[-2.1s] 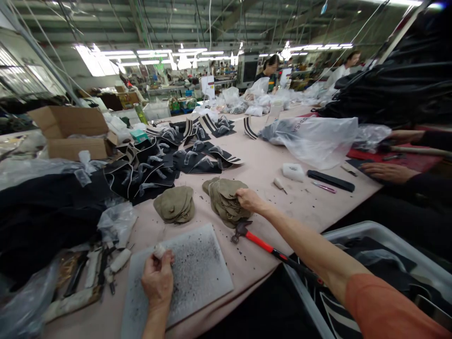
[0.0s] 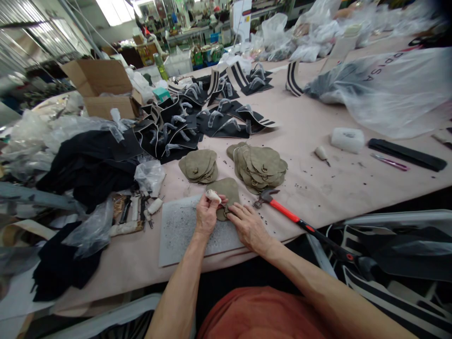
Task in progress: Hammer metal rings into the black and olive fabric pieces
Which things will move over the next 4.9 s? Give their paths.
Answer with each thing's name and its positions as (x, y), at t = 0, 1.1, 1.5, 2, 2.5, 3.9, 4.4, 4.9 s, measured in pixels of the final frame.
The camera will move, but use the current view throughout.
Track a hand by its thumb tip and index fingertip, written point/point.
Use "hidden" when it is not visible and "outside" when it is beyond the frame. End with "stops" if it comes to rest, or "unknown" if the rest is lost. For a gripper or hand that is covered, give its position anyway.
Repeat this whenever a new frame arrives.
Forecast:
red and black claw hammer: (300, 223) (293, 216) (294, 245) (261, 207) (265, 205) (303, 217) stops
white-wrapped metal punch: (213, 197) (222, 200) (224, 200) (224, 199) (226, 204) (221, 200) (187, 201) (187, 206)
olive fabric piece with ring: (226, 194) (222, 204) (222, 204) (222, 204) (222, 204) (225, 190) (222, 200) (217, 206)
left hand: (218, 197)/(216, 195) (227, 204)/(227, 202) (229, 204)/(229, 204) (228, 204)/(229, 205) (228, 207)/(231, 203) (230, 204)/(226, 201) (196, 199)/(189, 201) (195, 205)/(191, 205)
right hand: (237, 222)/(225, 216) (282, 215)/(282, 212) (280, 232)/(285, 239) (256, 204)/(263, 208) (256, 206)/(266, 212) (226, 219)/(224, 216) (230, 193)/(235, 193) (216, 187)/(222, 182)

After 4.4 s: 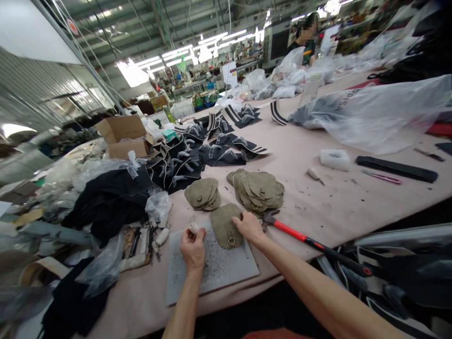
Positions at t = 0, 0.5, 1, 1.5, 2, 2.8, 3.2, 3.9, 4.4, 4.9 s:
white-wrapped metal punch: (194, 229) (194, 233) (195, 233) (193, 230) (194, 226) (194, 231) (194, 231) (218, 219) (220, 218) (229, 222)
olive fabric piece with ring: (227, 226) (221, 232) (191, 189) (198, 190) (203, 192) stops
olive fabric piece with ring: hidden hidden hidden (257, 185) (259, 185) (259, 184) (222, 216) (227, 217) (229, 216) (224, 214)
left hand: (202, 226)/(196, 228) (202, 232)/(198, 233) (201, 232)/(198, 233) (201, 229)/(197, 230) (202, 227)/(197, 229) (202, 230)/(197, 231) (200, 230)/(199, 231) (225, 220)/(224, 219) (227, 219)/(225, 220) (233, 226)/(234, 223)
right hand: (234, 218)/(240, 219) (221, 214)/(226, 208) (197, 179)/(198, 175) (205, 191)/(207, 188) (259, 197)/(258, 189) (263, 184)/(261, 186) (228, 232)/(228, 233) (240, 248)/(230, 237) (240, 249)/(232, 238) (286, 234)/(285, 226)

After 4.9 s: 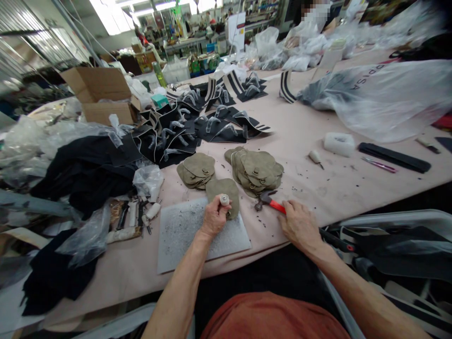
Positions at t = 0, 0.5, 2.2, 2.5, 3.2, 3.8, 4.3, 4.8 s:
red and black claw hammer: (290, 212) (283, 224) (260, 195) (294, 215) stops
white-wrapped metal punch: (224, 200) (224, 200) hidden hidden (185, 204) (186, 202) stops
olive fabric piece with ring: (225, 192) (225, 192) (225, 192) (222, 193) (218, 195) (199, 167) stops
right hand: (279, 213)/(279, 206) (275, 213)/(281, 224) (269, 200)/(267, 199) unknown

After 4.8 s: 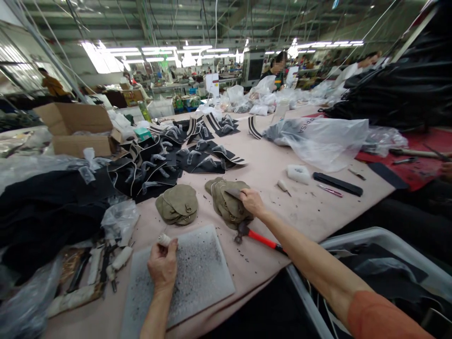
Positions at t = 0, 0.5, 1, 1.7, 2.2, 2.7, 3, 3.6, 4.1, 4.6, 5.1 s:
red and black claw hammer: (275, 247) (275, 247) (275, 247) (275, 247) (271, 245) (266, 255) (243, 236) (249, 216) (268, 238) (279, 254) (279, 254)
white-wrapped metal punch: (165, 241) (164, 244) (191, 231) (199, 234) (205, 234) (207, 237) (208, 237) (207, 236) (206, 238) (205, 239) (174, 223)
olive fabric piece with ring: (237, 193) (206, 230) (207, 232) (208, 230) (206, 229) (206, 229) (206, 229) (206, 229) (206, 229) (202, 226) (206, 238)
left hand: (174, 239)/(170, 244) (173, 243)/(171, 246) (199, 234)/(195, 229) (206, 235)/(203, 233) (211, 240)/(210, 241) (212, 242)/(211, 242) (212, 243)/(212, 243) (211, 244)/(212, 243) (211, 244)/(212, 243) (210, 243)/(210, 240) (186, 220)/(176, 222)
right hand: (240, 191)/(238, 194) (211, 249)/(205, 248) (219, 259)/(209, 258) (218, 268)/(207, 255) (264, 247)/(263, 241) (259, 247)/(267, 259) (239, 235)/(247, 237) (241, 223)/(247, 228) (260, 237)/(268, 250) (215, 247)/(209, 235) (217, 239)/(217, 228)

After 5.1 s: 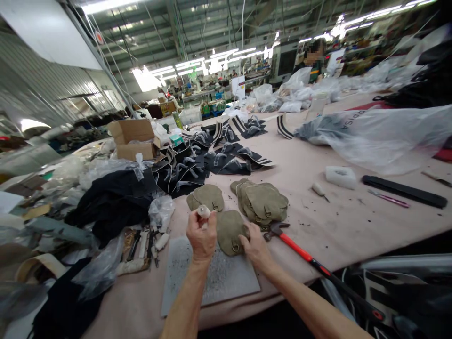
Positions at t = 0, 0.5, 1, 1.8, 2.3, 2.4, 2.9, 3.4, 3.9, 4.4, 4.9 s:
red and black claw hammer: (311, 260) (311, 260) (311, 260) (311, 260) (311, 260) (311, 260) (311, 260) (311, 260) (311, 260) (305, 265) (262, 220)
white-wrapped metal punch: (203, 213) (194, 233) (193, 230) (193, 230) (193, 233) (197, 229) (221, 220) (224, 220) (229, 221) stops
olive fabric piece with ring: (230, 232) (217, 206) (210, 196) stops
olive fabric piece with ring: (267, 202) (267, 202) (267, 202) (260, 190) (229, 221) (229, 221) (231, 219) stops
left hand: (213, 211)/(205, 212) (200, 233)/(198, 238) (201, 230)/(198, 234) (201, 229)/(198, 233) (200, 233)/(199, 235) (205, 229)/(203, 230) (228, 222)/(225, 220) (229, 223)/(228, 223) (233, 227)/(233, 225) unknown
right hand: (241, 233)/(241, 224) (218, 199)/(219, 202) (225, 202)/(223, 197) (270, 197)/(265, 196) (236, 243)/(228, 236) (237, 244)/(229, 240) (241, 250)/(233, 242) (242, 250)/(233, 242) (271, 240)/(268, 231) (293, 257)/(296, 263) (260, 219)/(264, 222)

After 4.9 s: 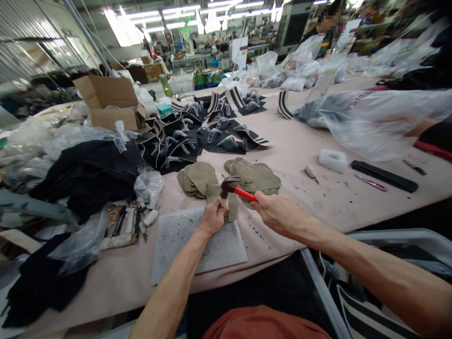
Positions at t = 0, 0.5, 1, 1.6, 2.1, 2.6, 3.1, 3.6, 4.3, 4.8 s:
red and black claw hammer: (258, 201) (261, 193) (276, 204) (281, 224) stops
white-wrapped metal punch: (223, 202) (225, 204) (223, 202) (222, 203) (197, 200) (190, 208) (190, 204) (190, 204) (184, 208) (209, 206)
olive fabric piece with ring: (226, 202) (226, 202) (226, 202) (223, 193) (223, 202) (197, 168) (202, 176) stops
olive fabric piece with ring: hidden hidden hidden (258, 179) (258, 179) (258, 179) (258, 179) (255, 177) (217, 208) (221, 206)
left hand: (228, 207)/(225, 207) (227, 209)/(227, 207) (227, 209)/(226, 207) (227, 207)/(226, 203) (205, 200)/(198, 199) (196, 209)/(195, 212) (197, 206)/(195, 208) (197, 205)/(195, 208) (191, 208)/(190, 211) (216, 206)/(214, 206)
right hand: (255, 200)/(260, 203) (257, 196)/(261, 201) (270, 208)/(274, 217) (225, 217)/(224, 207) (230, 206)/(235, 201) (207, 165)/(208, 166) (217, 180)/(218, 172) (244, 185)/(246, 183) (225, 222)/(217, 220) (232, 233)/(222, 224)

